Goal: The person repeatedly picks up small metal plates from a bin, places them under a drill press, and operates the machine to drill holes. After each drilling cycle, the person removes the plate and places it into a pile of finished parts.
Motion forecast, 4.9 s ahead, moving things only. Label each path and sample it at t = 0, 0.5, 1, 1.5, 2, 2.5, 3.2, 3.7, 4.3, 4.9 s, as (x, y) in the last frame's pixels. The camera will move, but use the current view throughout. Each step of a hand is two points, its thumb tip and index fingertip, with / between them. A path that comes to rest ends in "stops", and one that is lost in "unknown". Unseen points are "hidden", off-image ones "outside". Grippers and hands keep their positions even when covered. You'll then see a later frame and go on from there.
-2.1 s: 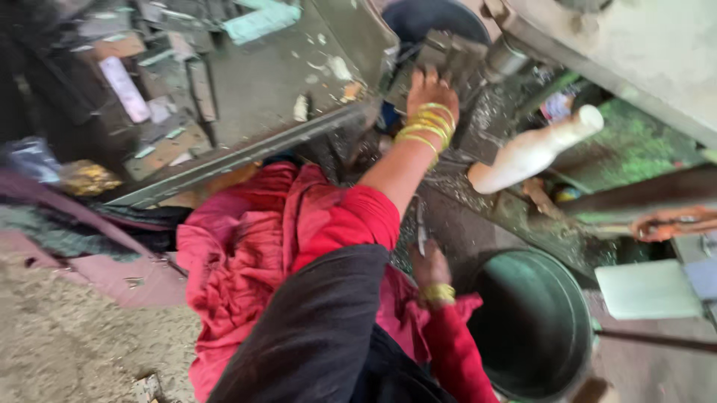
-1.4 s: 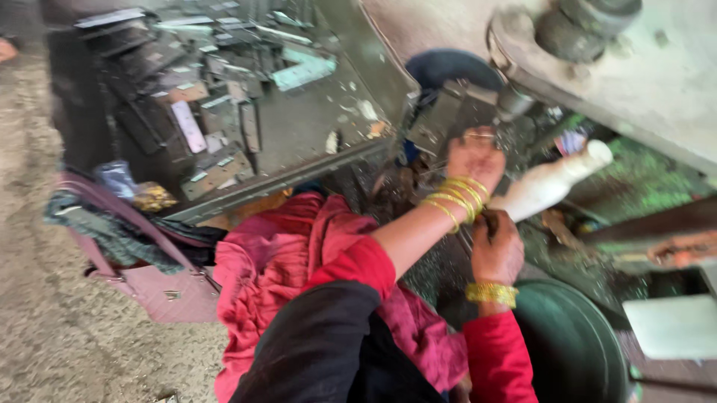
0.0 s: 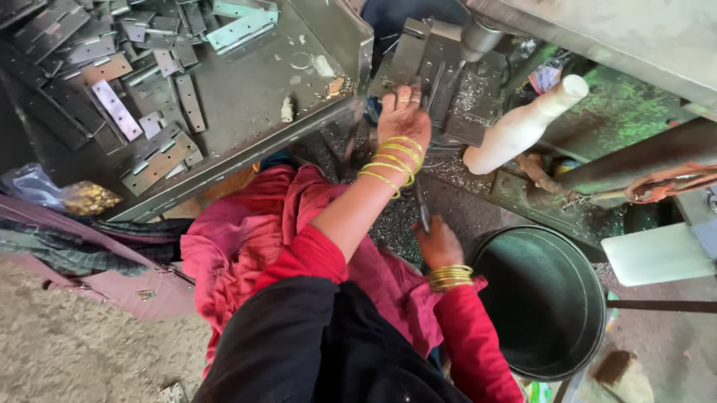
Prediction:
dark steel hinge: (432, 87) (438, 78) (442, 61) (441, 53) (442, 51) (407, 67) hidden hidden hidden hidden
brownish steel hinge: (159, 160) (159, 160) (159, 160) (159, 160) (159, 160) (159, 160) (177, 149) (201, 128) (210, 123) (206, 136)
bent metal drill press lever: (422, 208) (428, 206) (429, 207) (431, 207) (432, 205) (430, 206) (449, 176) (448, 173) (444, 174) (439, 177)
left hand: (420, 115)/(414, 107) (420, 107)/(418, 91) (432, 100)/(424, 89) (434, 92)/(428, 78) (432, 87)/(424, 76) (420, 104)/(422, 91) (222, 161)/(183, 131) (228, 128)/(228, 120) (237, 138)/(214, 105) (201, 151)/(190, 138)
right hand: (416, 228)/(430, 229) (419, 225)/(431, 227) (422, 226)/(438, 229) (423, 221)/(438, 225) (423, 220)/(439, 220) (425, 224)/(439, 223) (485, 179)/(485, 176) (484, 177)/(483, 170) (469, 179)/(473, 177) (465, 185)/(467, 180)

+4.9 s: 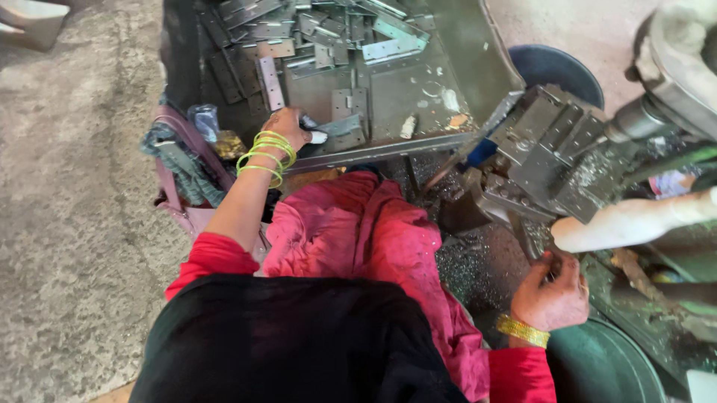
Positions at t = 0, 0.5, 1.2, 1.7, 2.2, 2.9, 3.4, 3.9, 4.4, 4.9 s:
brownish steel hinge: (328, 127) (541, 167) (553, 146) (559, 147) (568, 139) (571, 130) (583, 150) (547, 159) (547, 156) (556, 147)
bent metal drill press lever: (522, 237) (517, 245) (488, 269) (482, 266) (476, 269) (490, 260) (519, 248) (504, 243) (470, 263) (478, 265)
left hand: (309, 137)/(304, 123) (513, 191)/(532, 184) (528, 190)/(519, 178) (531, 175)/(527, 165) (532, 167)/(539, 153) (533, 161)/(554, 135) (553, 169)/(557, 156) (512, 192)/(506, 185) (504, 185)/(503, 178) (516, 170)/(513, 161)
right hand: (548, 255)/(552, 251) (529, 259)/(538, 257) (478, 288)/(496, 283) (472, 282)/(483, 285) (462, 282)/(471, 290) (485, 275)/(510, 273) (528, 243)/(541, 235) (503, 248)/(518, 242) (461, 279)/(470, 283) (468, 279)/(481, 286)

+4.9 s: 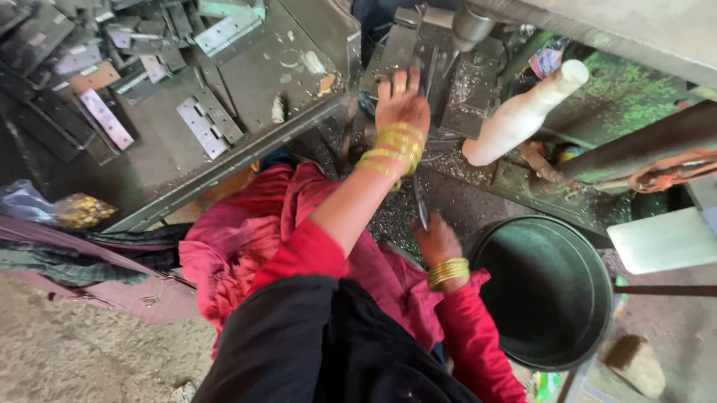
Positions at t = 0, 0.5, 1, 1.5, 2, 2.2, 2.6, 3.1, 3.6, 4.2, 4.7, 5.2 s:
brownish steel hinge: (427, 74) (435, 58) (406, 83) hidden hidden hidden hidden hidden hidden hidden hidden hidden
silver steel hinge: (210, 122) (210, 122) (210, 122) (213, 104) (323, 86) (424, 104) (427, 77) (431, 68) (431, 76) (430, 63) (436, 50) (431, 39)
bent metal drill press lever: (421, 206) (426, 204) (426, 208) (436, 181) (430, 183) (433, 186) (430, 194) (429, 198) (420, 210) stops
left hand: (413, 106)/(408, 98) (410, 93)/(404, 83) (415, 94)/(417, 81) (239, 108)/(230, 112) (312, 93)/(302, 87) (409, 106)/(413, 91) (422, 127)/(413, 120) (417, 114)/(413, 116) (423, 109)/(416, 102) (422, 102)/(416, 95) (433, 78)/(426, 67) (431, 76)/(425, 68)
right hand: (416, 223)/(431, 224) (418, 223)/(434, 222) (421, 227)/(432, 223) (458, 172)/(468, 164) (442, 182)/(449, 175) (441, 186)/(448, 179) (427, 206)/(442, 191) (424, 220)/(440, 218) (416, 221)/(430, 219) (406, 229)/(421, 225) (411, 227)/(426, 229) (412, 222)/(427, 225)

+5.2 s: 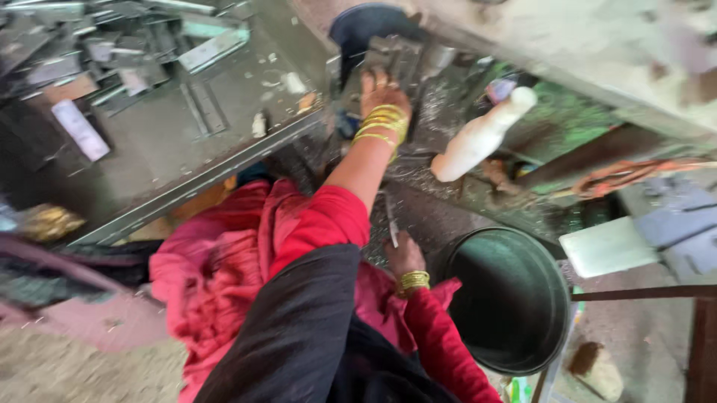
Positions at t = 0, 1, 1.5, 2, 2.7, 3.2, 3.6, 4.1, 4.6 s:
silver steel hinge: (401, 67) (400, 69) (411, 100) (389, 123) (397, 96) (391, 90) (374, 91) (343, 89) hidden
bent metal drill press lever: (392, 222) (393, 217) (399, 194) (396, 195) (395, 214) (377, 227) (369, 223) (388, 218) (414, 190)
left hand: (401, 101)/(396, 93) (396, 104)/(392, 93) (404, 124)/(405, 104) (382, 151)/(377, 149) (388, 121)/(385, 114) (376, 122)/(371, 123) (360, 109)/(360, 105) (354, 119)/(352, 98) (234, 116)/(188, 97)
right hand: (387, 238)/(401, 240) (387, 237)/(401, 234) (410, 187)/(420, 176) (400, 195)/(408, 187) (391, 232)/(404, 232) (377, 242)/(390, 235) (362, 249)/(379, 238) (389, 240)/(408, 228) (435, 173)/(447, 162)

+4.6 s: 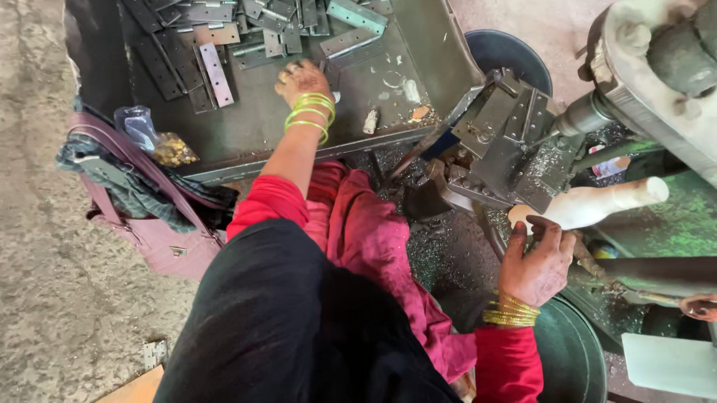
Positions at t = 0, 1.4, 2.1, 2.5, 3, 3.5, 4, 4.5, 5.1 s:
gray steel hinge: (326, 78) (524, 123) (521, 127) (519, 126) (528, 126) (521, 110) stops
bent metal drill press lever: (490, 232) (443, 249) (453, 240) (445, 244) (451, 248) (452, 248) (450, 244) (456, 237) (455, 238)
left hand: (333, 98)/(300, 67) (482, 163)/(475, 157) (474, 164)/(474, 149) (481, 159)/(483, 143) (485, 152)/(488, 140) (490, 142)/(493, 131) (493, 135)/(494, 124) stops
right hand: (519, 223)/(536, 217) (432, 259)/(445, 259) (445, 257)/(460, 259) (437, 264)/(445, 266) (440, 264)/(455, 266) (443, 263)/(456, 264) (437, 261)/(453, 264) (443, 252)/(462, 251) (443, 257)/(460, 257)

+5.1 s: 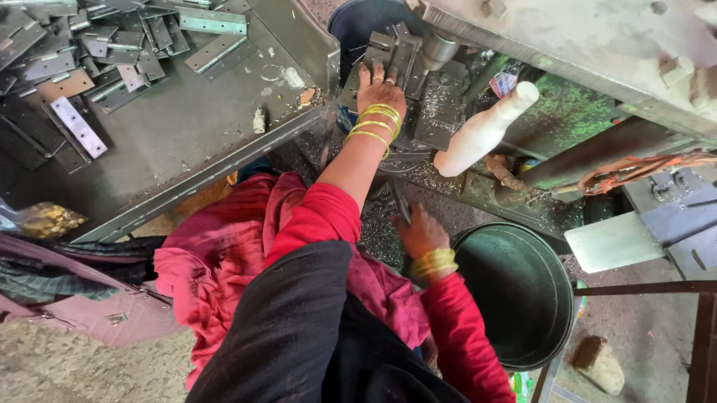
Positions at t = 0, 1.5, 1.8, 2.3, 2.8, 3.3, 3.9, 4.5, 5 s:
gray steel hinge: (403, 63) (417, 101) (402, 79) (401, 90) (404, 98) (407, 88) (403, 89) (405, 72) (387, 68)
bent metal drill press lever: (402, 204) (405, 191) (406, 195) (398, 215) (396, 216) (396, 217) (392, 216) (400, 213) (402, 217)
left hand: (394, 97)/(395, 89) (411, 125)/(413, 103) (401, 131)/(400, 131) (393, 118)/(389, 110) (386, 129)/(385, 124) (393, 131)/(388, 130) (395, 129)/(393, 125) (391, 108)/(388, 102) (391, 70)/(404, 57)
right hand: (398, 225)/(414, 219) (419, 182)/(427, 171) (417, 187)/(426, 180) (394, 227)/(406, 222) (395, 233)/(401, 228) (393, 232)/(408, 230) (384, 237)/(395, 233) (398, 233)/(409, 230) (397, 238)/(405, 235)

